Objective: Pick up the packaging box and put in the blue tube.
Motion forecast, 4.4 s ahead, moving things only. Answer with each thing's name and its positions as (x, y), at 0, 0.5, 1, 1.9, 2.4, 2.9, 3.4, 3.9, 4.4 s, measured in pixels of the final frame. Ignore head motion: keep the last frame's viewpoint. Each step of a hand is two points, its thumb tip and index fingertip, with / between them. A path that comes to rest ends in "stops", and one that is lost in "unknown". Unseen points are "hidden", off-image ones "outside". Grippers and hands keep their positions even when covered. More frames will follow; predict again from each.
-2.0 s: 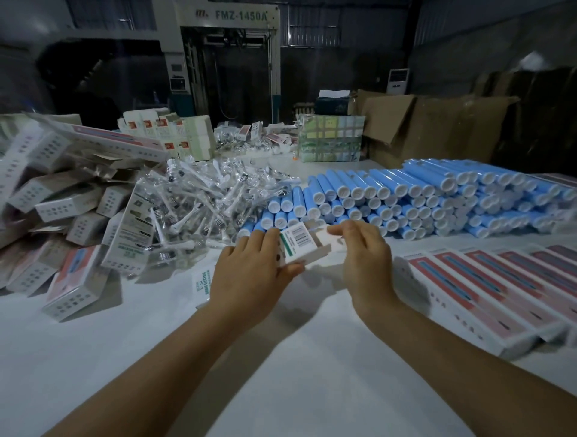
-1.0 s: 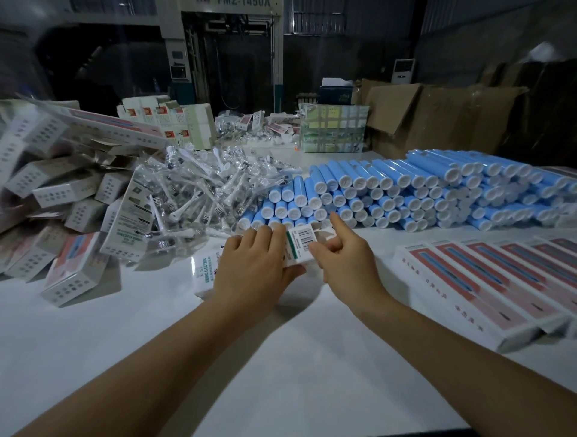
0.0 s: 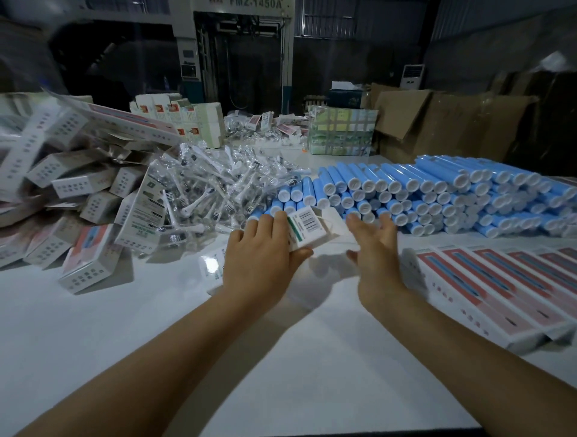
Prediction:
white and red toothbrush box: (266, 248) (278, 258) (272, 259) (276, 259) (269, 261) (265, 262) (268, 226) (265, 240) (412, 282)
left hand: (310, 247)/(280, 209) (328, 257)/(296, 226) (320, 260)/(291, 219) (319, 264)/(288, 231) (316, 263)/(281, 232) (315, 259)/(283, 223) (282, 184)/(290, 199) (240, 198)/(276, 204) (231, 197)/(258, 207)
right hand: (342, 216)/(361, 213) (325, 240)/(318, 224) (333, 228)/(310, 232) (332, 236)/(325, 217) (322, 244)/(318, 225) (309, 249)/(318, 220) (304, 244)/(312, 207) (278, 257)/(282, 218) (382, 278)/(383, 247)

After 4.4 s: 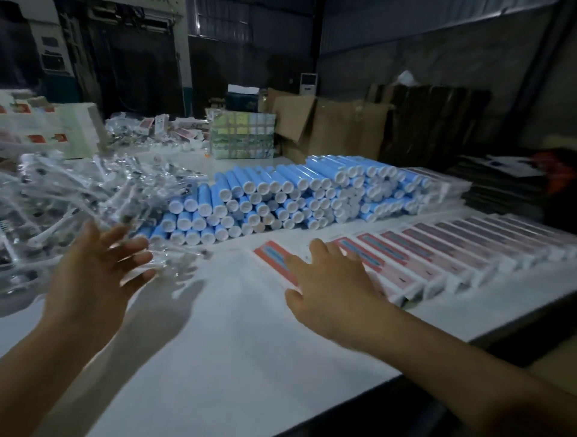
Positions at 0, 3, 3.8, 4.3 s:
white and red toothbrush box: (302, 278) hidden (345, 277) (345, 277)
white and red toothbrush box: hidden (125, 291) (144, 278) (149, 271)
left hand: (91, 218)/(133, 225) (104, 285)/(147, 264) (199, 273)/(178, 239) (204, 263)/(178, 221)
right hand: (278, 278)/(278, 247) (210, 225)/(194, 249) (238, 201)/(242, 213) (309, 167)/(314, 164)

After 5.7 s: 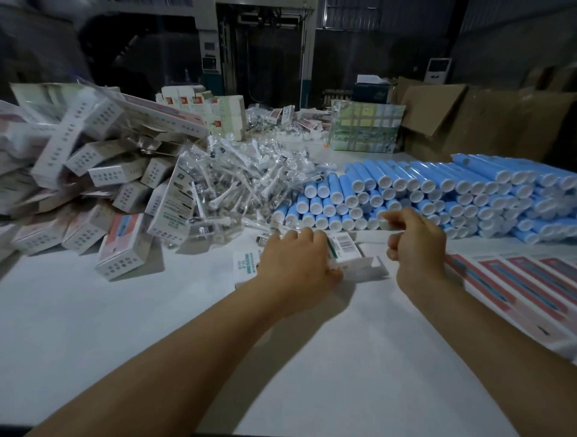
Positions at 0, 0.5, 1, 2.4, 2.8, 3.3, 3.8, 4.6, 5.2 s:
white and red toothbrush box: (302, 263) (300, 274) (305, 269) (287, 243) (287, 247) (295, 254) (298, 246) (304, 252) (307, 245)
brush head in clear wrapper: hidden hidden (289, 209) (353, 229) hidden hidden hidden hidden hidden
left hand: (339, 263)/(319, 238) (342, 275)/(327, 257) (335, 273)/(318, 240) (332, 245)/(305, 216) (334, 246)/(310, 215) (342, 257)/(320, 212) (343, 252)/(318, 211) (354, 258)/(329, 219) (348, 255)/(319, 216)
right hand: (398, 212)/(383, 215) (261, 234)/(266, 233) (279, 189)/(279, 193) (364, 227)/(357, 231) (349, 240)/(346, 217) (351, 239)/(347, 231) (368, 219)/(386, 199) (355, 225)/(340, 228) (357, 227)/(346, 211)

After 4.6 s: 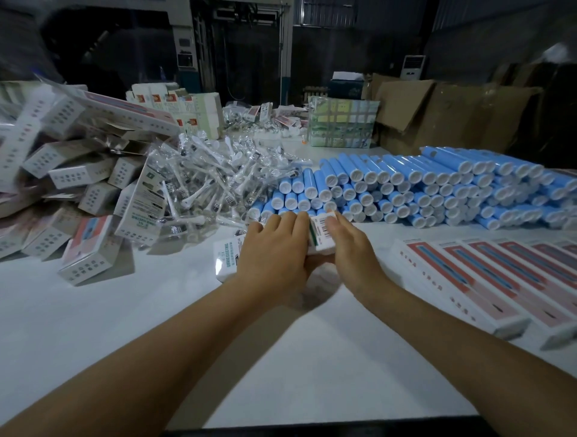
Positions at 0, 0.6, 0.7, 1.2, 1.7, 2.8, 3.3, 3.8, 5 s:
white and red toothbrush box: (278, 247) (280, 240) (280, 241) (284, 243) (278, 247) (285, 227) (414, 274) (499, 284) hidden
left hand: (326, 251)/(302, 213) (320, 248)/(292, 211) (320, 248)/(294, 210) (328, 253)/(305, 211) (325, 251)/(303, 211) (241, 174)/(275, 183) (257, 208)/(262, 209) (278, 228)/(284, 233) outside/(1, 237)
right hand: (326, 218)/(313, 222) (329, 220)/(319, 205) (328, 222)/(320, 203) (343, 226)/(335, 200) (319, 227)/(327, 204) (282, 240)/(293, 195) (376, 268)/(377, 238) (392, 242)/(394, 237) (301, 253)/(300, 262)

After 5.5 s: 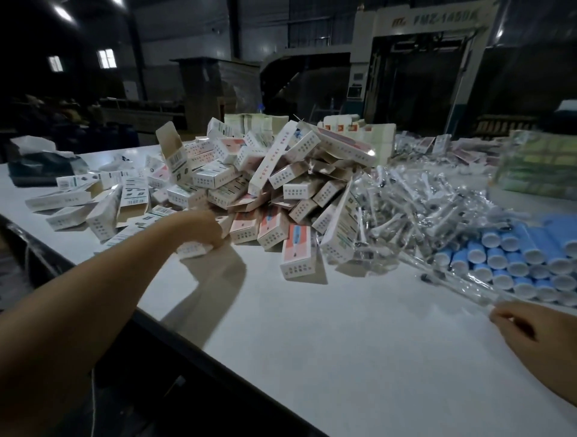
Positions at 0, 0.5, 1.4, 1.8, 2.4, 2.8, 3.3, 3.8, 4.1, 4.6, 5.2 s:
white and red toothbrush box: (204, 239) (348, 269) (473, 312) (472, 311) (479, 310) (466, 298) (470, 303) (476, 325) (451, 323) (470, 320) (482, 308)
brush head in clear wrapper: hidden hidden hidden hidden hidden hidden hidden hidden (402, 253) (472, 221) outside
left hand: (219, 241)/(208, 235) (316, 302)/(346, 241) (542, 337)/(502, 290) (547, 337)/(502, 284) (567, 345)/(505, 285) (533, 315)/(497, 268) (543, 325)/(495, 268) (547, 347)/(497, 298) (531, 340)/(498, 303) (533, 343)/(493, 296) (554, 328)/(501, 273)
right hand: (499, 324)/(493, 323) (507, 292)/(498, 316) outside outside outside outside outside (533, 248)/(527, 267) (417, 252)/(418, 257) (480, 199)/(472, 188) outside

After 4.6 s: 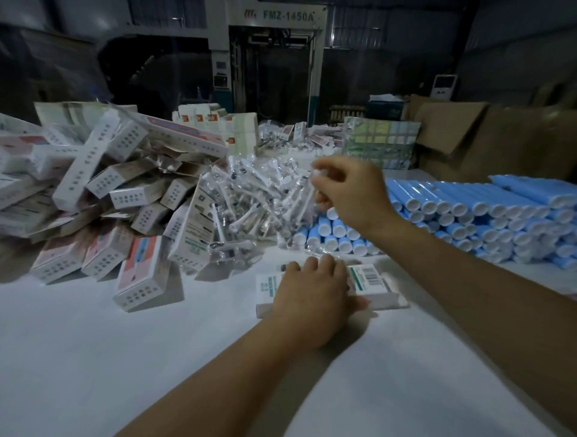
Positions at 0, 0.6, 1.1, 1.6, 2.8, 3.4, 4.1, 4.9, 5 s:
white and red toothbrush box: (323, 290) (327, 278) (316, 270) (320, 273) (338, 276) (340, 276) (335, 278) stops
brush head in clear wrapper: (308, 200) (393, 247) hidden hidden hidden hidden hidden hidden hidden
left hand: (364, 295)/(337, 263) (372, 280)/(337, 242) (365, 270)/(324, 239) (364, 276)/(325, 246) (393, 276)/(346, 239) (390, 279)/(342, 253) (377, 289)/(339, 252) (384, 291)/(343, 256) (381, 291)/(340, 258)
right hand: (310, 179)/(303, 170) (406, 232)/(414, 246) (428, 239)/(417, 249) (384, 262)/(379, 239) (394, 241)/(382, 237) (401, 240)/(375, 233) (394, 262)/(383, 236) (390, 250)/(380, 233) (386, 254)/(386, 229)

